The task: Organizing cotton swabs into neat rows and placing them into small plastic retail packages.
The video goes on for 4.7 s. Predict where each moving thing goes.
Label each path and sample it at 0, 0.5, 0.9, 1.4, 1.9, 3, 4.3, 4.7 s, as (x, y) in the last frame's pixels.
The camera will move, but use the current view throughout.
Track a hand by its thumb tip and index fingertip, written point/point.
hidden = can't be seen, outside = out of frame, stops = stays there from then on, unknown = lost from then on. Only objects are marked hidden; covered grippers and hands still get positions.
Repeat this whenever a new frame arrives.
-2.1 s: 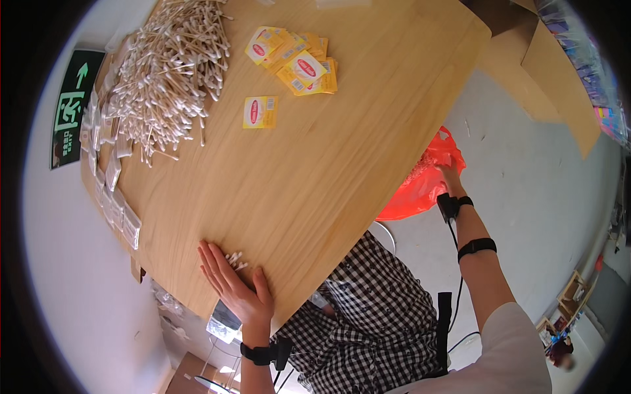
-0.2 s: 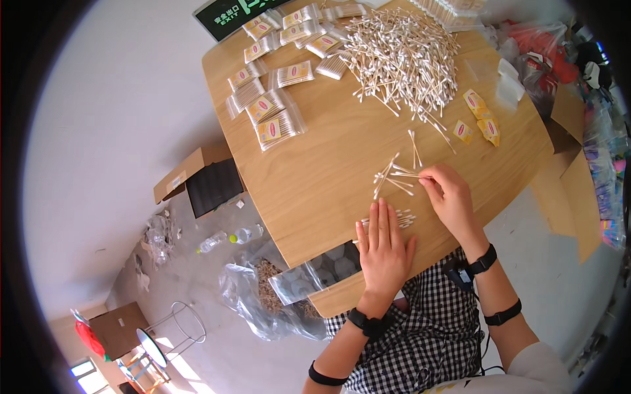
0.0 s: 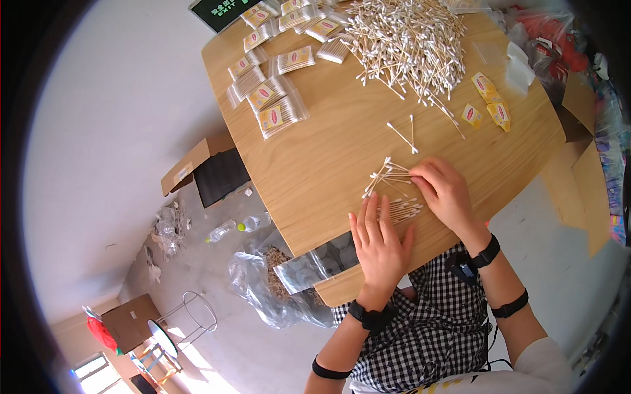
bunch of cotton swabs: (390, 174) (383, 179) (380, 177) (386, 183) (383, 184) (379, 188) stops
left hand: (408, 225)/(380, 197) (372, 195)/(357, 175) (356, 195)/(352, 194) (349, 185)/(348, 182) (400, 216)/(376, 182) (364, 224)/(321, 196) (350, 212)/(333, 172) (372, 226)/(331, 185)
right hand: (415, 177)/(416, 173) (395, 191)/(399, 168) (404, 174)/(406, 172) (412, 179)/(412, 179) (433, 186)/(425, 182) (442, 189)/(437, 167) (428, 178)/(402, 151) (452, 175)/(420, 150)

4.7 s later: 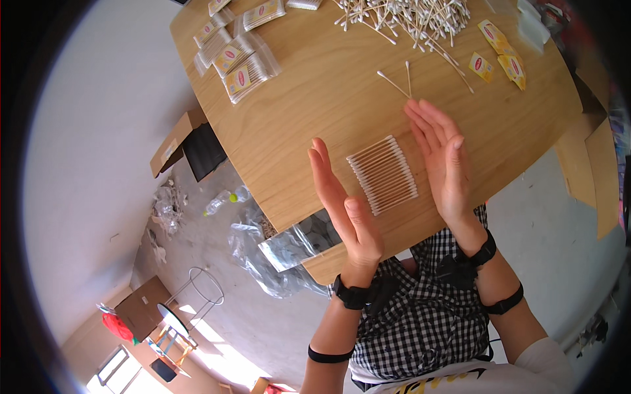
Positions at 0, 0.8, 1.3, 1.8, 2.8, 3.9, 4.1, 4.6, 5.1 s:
bunch of cotton swabs: (383, 177) (392, 172) (396, 170) (396, 172) (398, 172) hidden hidden hidden hidden
bunch of cotton swabs: (373, 152) (379, 147) (382, 145) (381, 146) (385, 145) hidden hidden hidden hidden
right hand: (465, 135)/(425, 102) (434, 170)/(428, 177) (439, 175)/(433, 186) (436, 176)/(429, 186) (439, 168)/(425, 173) (439, 166)/(418, 163) (439, 165)/(419, 162) (433, 159)/(420, 161) (433, 158)/(416, 157)

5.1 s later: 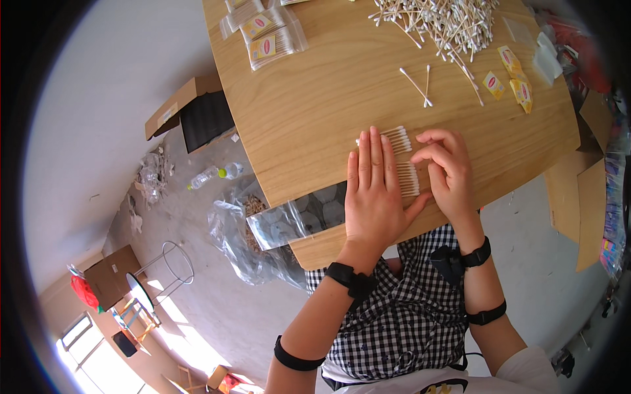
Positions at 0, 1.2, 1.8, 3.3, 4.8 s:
bunch of cotton swabs: hidden (400, 189) (392, 199) (348, 198) (313, 213)
small clear plastic bag: (275, 227) (275, 227) (275, 227) (292, 219) (295, 219)
right hand: (433, 160)/(418, 155) (432, 135)/(435, 124) (452, 184)/(423, 150) (354, 163)/(332, 131) (340, 167)/(334, 131)

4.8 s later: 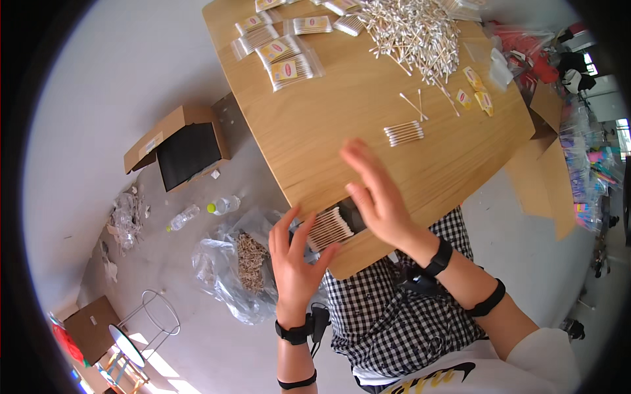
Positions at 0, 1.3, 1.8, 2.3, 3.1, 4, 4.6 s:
yellow paper label: (463, 99) (392, 210) (349, 221) (335, 224) (321, 230) (317, 235) (317, 235)
left hand: (331, 246)/(314, 218) (303, 242)/(277, 223) (318, 234)/(295, 220) (317, 233)/(299, 221) (316, 231)/(300, 220) (295, 230)/(288, 229) (333, 220)/(314, 202)
right hand: (355, 180)/(350, 147) (395, 200)/(397, 195) (354, 222)/(363, 215) (343, 224)/(349, 216) (345, 225)/(338, 209) (373, 209)/(347, 174) (412, 150)/(407, 126)

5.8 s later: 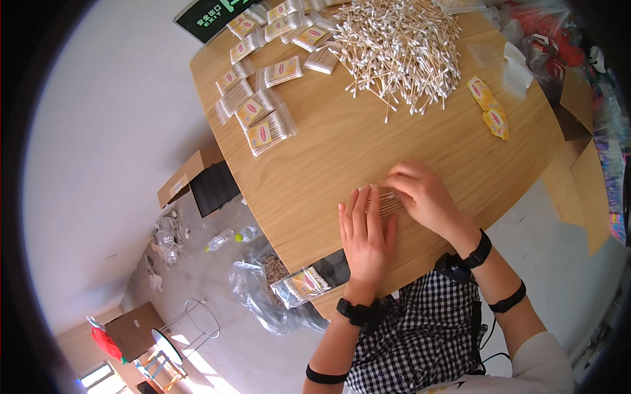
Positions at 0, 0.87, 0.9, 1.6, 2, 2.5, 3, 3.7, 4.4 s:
bunch of cotton swabs: (385, 202) hidden hidden (381, 222) (377, 207) (386, 217) (386, 217) (390, 222) (387, 216)
right hand: (396, 188)/(389, 183) (428, 149)/(431, 146) (429, 155)/(431, 153) (391, 200)/(387, 197) (417, 185)/(413, 178) (429, 192)/(420, 166) (432, 188)/(406, 155) (461, 200)/(424, 166) (407, 211)/(404, 196)

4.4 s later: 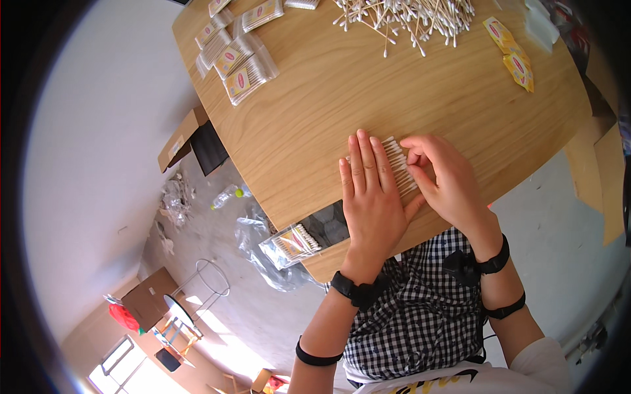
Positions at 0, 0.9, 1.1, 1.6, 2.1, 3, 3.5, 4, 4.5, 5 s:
single cotton swab: hidden (405, 164) (406, 164) (513, 172) (537, 176) hidden hidden hidden hidden hidden
right hand: (414, 163)/(409, 144) (421, 165)/(417, 158) (420, 167)/(416, 162) (530, 182)/(528, 171) (535, 192)/(531, 187) (436, 169)/(428, 180) (441, 164)/(426, 172) (437, 165)/(421, 167) (436, 162)/(418, 162) (436, 146)/(418, 148)

